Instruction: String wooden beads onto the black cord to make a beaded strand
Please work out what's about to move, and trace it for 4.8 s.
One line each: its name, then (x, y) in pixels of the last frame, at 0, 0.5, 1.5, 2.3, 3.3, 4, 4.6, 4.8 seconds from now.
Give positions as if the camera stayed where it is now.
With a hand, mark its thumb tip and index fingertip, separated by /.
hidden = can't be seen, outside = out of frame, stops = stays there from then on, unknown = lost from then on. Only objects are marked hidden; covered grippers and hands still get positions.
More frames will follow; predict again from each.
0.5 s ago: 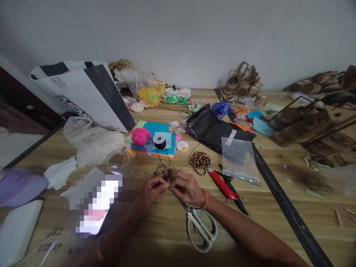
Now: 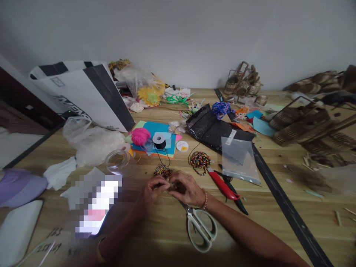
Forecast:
left hand: (168, 186)/(169, 189) (168, 184)/(168, 188) (159, 183)/(161, 186) (161, 182)/(163, 183) (156, 181)/(159, 181) (159, 180)/(161, 180) stops
right hand: (170, 193)/(171, 185) (172, 186)/(171, 189) (173, 181)/(174, 184) (178, 171)/(180, 174) (177, 174)/(178, 177) (177, 174)/(178, 177) (177, 174)/(178, 178) (179, 171)/(181, 173)

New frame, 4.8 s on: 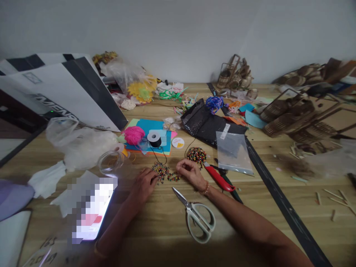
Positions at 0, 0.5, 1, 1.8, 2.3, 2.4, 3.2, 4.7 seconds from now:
left hand: (156, 178)/(159, 179) (163, 175)/(162, 175) (169, 176)/(166, 175) (169, 180)/(167, 177) (169, 180)/(165, 181) (169, 180)/(165, 181) (167, 178)/(167, 180) (150, 177)/(150, 177)
right hand: (176, 168)/(178, 171) (174, 173)/(175, 177) (174, 176)/(175, 181) (172, 179)/(173, 183) (171, 180)/(172, 183) (171, 180)/(172, 183) (171, 180)/(171, 179) (175, 169)/(176, 171)

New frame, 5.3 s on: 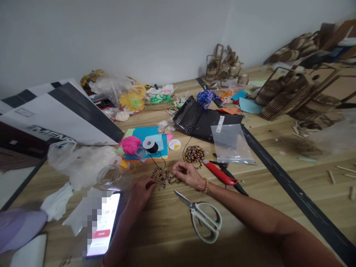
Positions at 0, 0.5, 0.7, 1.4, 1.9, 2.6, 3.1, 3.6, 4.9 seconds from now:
left hand: (154, 184)/(157, 185) (157, 185)/(160, 184) (157, 184)/(160, 186) (163, 185)/(162, 183) (165, 186)/(163, 185) (166, 187)/(164, 186) (167, 188)/(166, 187) (167, 187)/(165, 191) (164, 185)/(164, 187)
right hand: (172, 173)/(175, 174) (172, 171)/(175, 173) (173, 169)/(176, 171) (171, 181)/(174, 184) (171, 185)/(171, 187) (170, 186)/(171, 187) (170, 186)/(170, 188) (169, 188)/(170, 189) (170, 184)/(170, 187)

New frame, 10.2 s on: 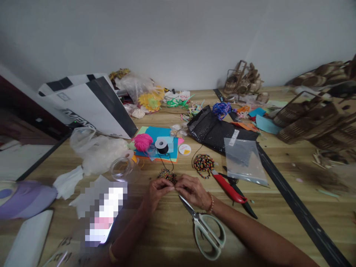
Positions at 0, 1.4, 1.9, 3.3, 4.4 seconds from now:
left hand: (174, 188)/(171, 189) (167, 164)/(170, 163) (171, 160)/(174, 161) (175, 182)/(176, 180) (175, 182)/(175, 180)
right hand: (177, 189)/(176, 191) (180, 180)/(181, 185) (180, 179)/(181, 184) (179, 184)/(180, 188) (179, 184)/(181, 188)

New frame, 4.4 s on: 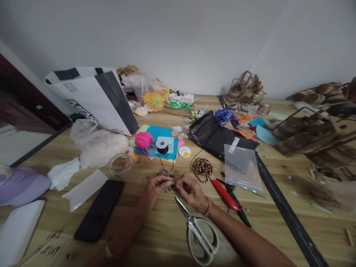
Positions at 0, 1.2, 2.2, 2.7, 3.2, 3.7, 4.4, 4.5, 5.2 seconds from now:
small wooden bead: (173, 182) (174, 184) (177, 211) (176, 201) (175, 191) (174, 183) stops
left hand: (173, 183)/(173, 181) (174, 187)/(174, 185) (169, 182)/(170, 181) (189, 226)/(189, 230) (182, 219)/(186, 225) (175, 185)/(173, 184) stops

